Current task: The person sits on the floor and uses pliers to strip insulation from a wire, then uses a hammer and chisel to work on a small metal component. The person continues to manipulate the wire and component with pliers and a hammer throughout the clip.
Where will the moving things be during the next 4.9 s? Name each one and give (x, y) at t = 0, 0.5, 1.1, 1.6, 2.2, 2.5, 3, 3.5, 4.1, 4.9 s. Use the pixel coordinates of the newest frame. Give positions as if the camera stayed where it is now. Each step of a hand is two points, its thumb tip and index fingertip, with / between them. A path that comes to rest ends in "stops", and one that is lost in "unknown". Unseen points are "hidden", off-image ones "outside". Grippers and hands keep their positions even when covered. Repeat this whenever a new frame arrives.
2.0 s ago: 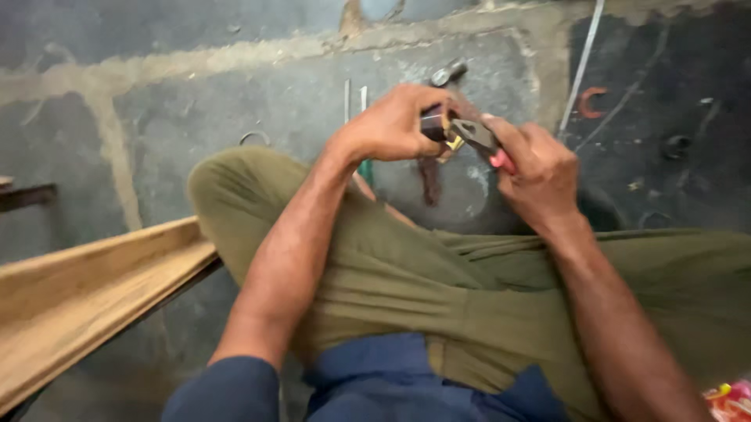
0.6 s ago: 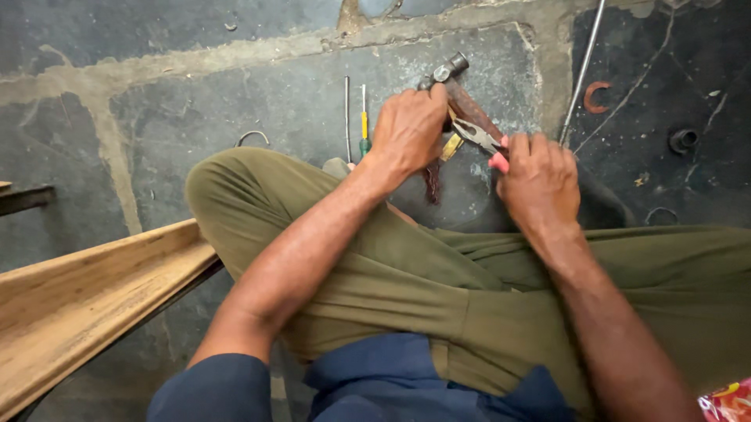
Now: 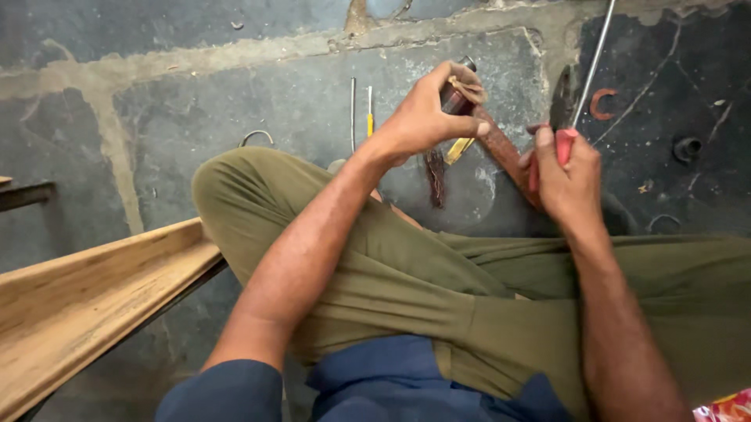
dark cylindrical copper coil: (459, 98) (459, 120) (449, 154) (465, 211) (477, 160) (483, 163) (463, 140) (476, 141) (476, 161) (428, 116)
red-handled pliers: (562, 127) (524, 138) (501, 167) (515, 229) (519, 192) (520, 194) (554, 194) (553, 169) (521, 184) (547, 144)
left hand: (485, 128)/(478, 85) (477, 152)/(482, 120) (451, 185)/(445, 153) (455, 251)/(468, 224) (458, 176)/(482, 139) (481, 189)/(492, 154) (489, 171)/(478, 162) (502, 168)/(491, 156) (462, 180)/(471, 145) (435, 136)/(413, 108)
right hand: (538, 135)/(530, 138) (532, 153)/(548, 107) (504, 182)/(529, 157) (528, 238)/(516, 218) (509, 207)/(514, 210) (524, 207)/(514, 191) (557, 208)/(533, 188) (546, 183)/(552, 137) (535, 200)/(531, 165) (527, 165)/(566, 140)

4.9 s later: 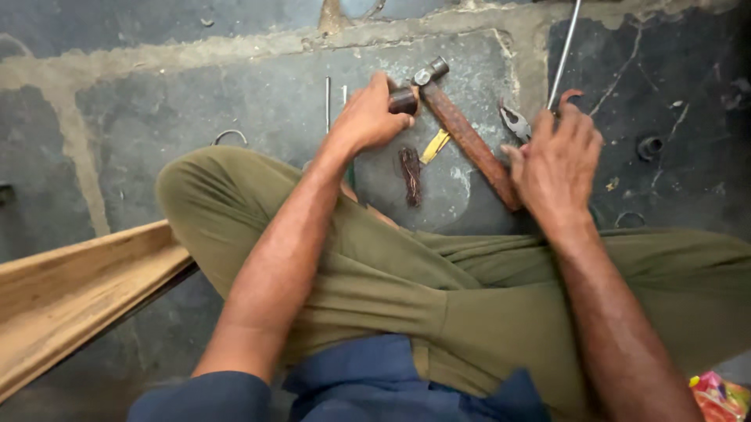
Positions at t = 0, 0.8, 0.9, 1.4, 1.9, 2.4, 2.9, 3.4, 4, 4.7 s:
red-handled pliers: (521, 129) (524, 152) stops
wooden-handled ball-peen hammer: (467, 136) (489, 86) (460, 116) (447, 101) (491, 116) (450, 103) (432, 104) (446, 122) (453, 115) (452, 122)
left hand: (410, 121)/(387, 92) (399, 112)/(392, 89) (401, 114)/(392, 91) (404, 114)/(396, 82) (402, 116)/(396, 84) (405, 115)/(397, 85) (406, 111)/(397, 80) (405, 112)/(400, 80) (403, 110)/(390, 82) (402, 110)/(392, 70)
right hand: (501, 150)/(539, 125) (503, 140)/(534, 97) (478, 140)/(504, 97) (470, 138)/(490, 89) (495, 140)/(541, 80) (468, 131)/(490, 72) (462, 127)/(476, 70) (463, 144)/(473, 94) (477, 141)/(493, 90) (458, 143)/(477, 92)

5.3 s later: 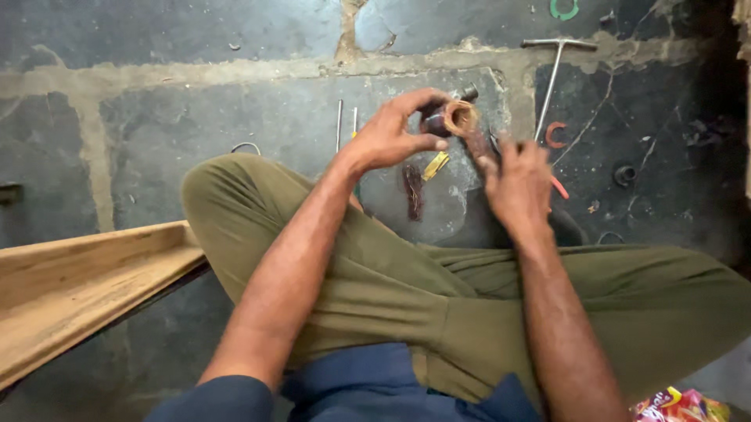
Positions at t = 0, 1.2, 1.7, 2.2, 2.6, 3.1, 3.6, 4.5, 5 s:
dark cylindrical copper coil: (448, 120) (428, 106) (430, 127) (431, 149) (434, 158) (443, 131) (428, 161) (432, 122) (428, 123)
red-handled pliers: (552, 182) (492, 122) (472, 155) (482, 182) (483, 189) (500, 161) (549, 142) (549, 166) (549, 166)
wooden-handled ball-peen hammer: (480, 147) (478, 147) (478, 147) (478, 147) (478, 147) (478, 147) (478, 147) (486, 140) (527, 124)
left hand: (442, 149)/(448, 102) (433, 124)/(433, 102) (431, 145)/(433, 124) (432, 165)/(429, 149) (436, 176)/(438, 159) (443, 150)/(436, 108) (415, 137)/(424, 123) (432, 139)/(437, 102) (429, 135)/(428, 109)
right hand: (491, 162)/(507, 133) (515, 154)/(510, 140) (480, 170)/(505, 151) (480, 192)/(483, 170) (479, 209)/(470, 196) (511, 179)/(507, 144) (544, 160)/(557, 134) (482, 174)/(493, 151) (511, 156)/(543, 115)

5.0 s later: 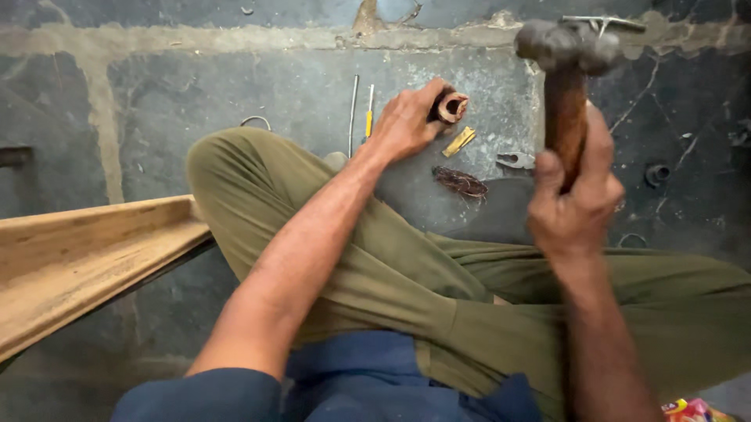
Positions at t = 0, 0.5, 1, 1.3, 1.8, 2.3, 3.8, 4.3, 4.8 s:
dark cylindrical copper coil: (448, 107) (442, 98) (446, 91) (441, 83) (473, 69) (540, 133) (472, 108) (467, 102) (469, 97)
red-handled pliers: (521, 161) (521, 161) (521, 161) (521, 161) (521, 161) (521, 161) (555, 153) (541, 171) (500, 191)
wooden-handled ball-peen hammer: (566, 123) (555, 119) (541, 109) (508, 117) (517, 130) stops
bundle of copper wire: (460, 183) (460, 183) (460, 183) (460, 183) (502, 157) (521, 180) (448, 206) stops
left hand: (448, 120)/(449, 92) (446, 117)/(438, 85) (453, 110)/(438, 69) (453, 94)/(440, 68) (460, 70)/(466, 39) (443, 62)/(443, 50) (495, 130)/(470, 77) (483, 127)/(481, 72) (493, 120)/(476, 59)
right hand: (536, 150)/(576, 107) (520, 142)/(549, 98) (524, 135)/(551, 98) (496, 148)/(520, 109) (495, 134)/(499, 116) (557, 153)/(540, 111) (536, 175)/(541, 139) (538, 172)/(549, 163) (505, 197)/(535, 173)

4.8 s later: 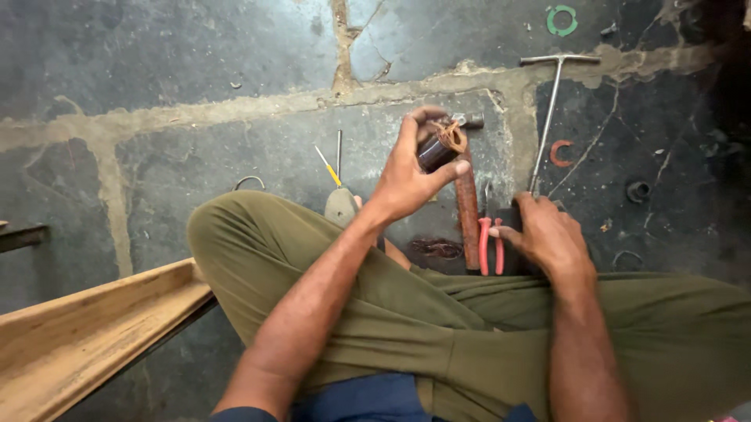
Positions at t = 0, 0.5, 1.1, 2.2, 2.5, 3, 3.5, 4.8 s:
dark cylindrical copper coil: (440, 148) (441, 165) (433, 182) (436, 146) (437, 150) (429, 168) (427, 158) (438, 152)
red-handled pliers: (489, 225) (487, 225) (499, 193) (477, 185) (481, 187) (464, 203) (465, 188) (488, 172)
left hand: (465, 166)/(441, 114) (464, 190)/(470, 147) (442, 221)/(441, 182) (433, 161)/(448, 122) (436, 165)/(447, 123) (417, 171)/(419, 150) (418, 165)/(412, 143) (447, 164)/(430, 146)
right hand: (494, 231)/(520, 204) (473, 240)/(506, 212) (502, 212)/(510, 209) (470, 199)/(472, 167) (478, 203)/(478, 168) (465, 213)/(469, 189) (466, 198)/(483, 179) (491, 186)/(504, 165)

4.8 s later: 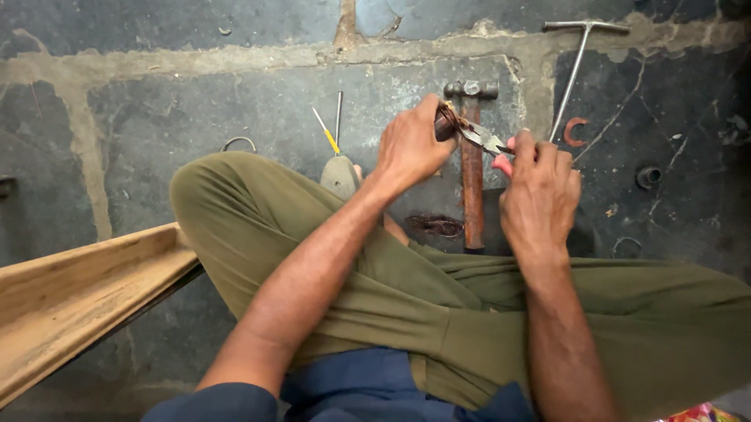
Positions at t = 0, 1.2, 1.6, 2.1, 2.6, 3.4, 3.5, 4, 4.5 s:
dark cylindrical copper coil: (445, 122) (442, 183) (442, 139) (451, 136) (459, 139) (464, 128) (464, 127) (454, 134) (452, 121)
red-handled pliers: (495, 147) (492, 203) (486, 174) (496, 167) (501, 175) (506, 165) (504, 163) (496, 176) (526, 155)
left hand: (453, 136)/(437, 114) (442, 224)/(457, 203) (444, 160)/(451, 140) (454, 155)/(450, 129) (455, 158)/(462, 133) (463, 147)/(466, 106) (462, 147)/(465, 106) (446, 151)/(453, 118) (472, 142)/(470, 93)
right hand: (499, 162)/(515, 140) (485, 224)/(475, 206) (493, 185)/(500, 171) (504, 181)/(513, 154) (504, 195)/(510, 163) (507, 183)/(513, 156) (507, 183)/(514, 158) (491, 189)/(507, 181) (510, 160)/(503, 162)

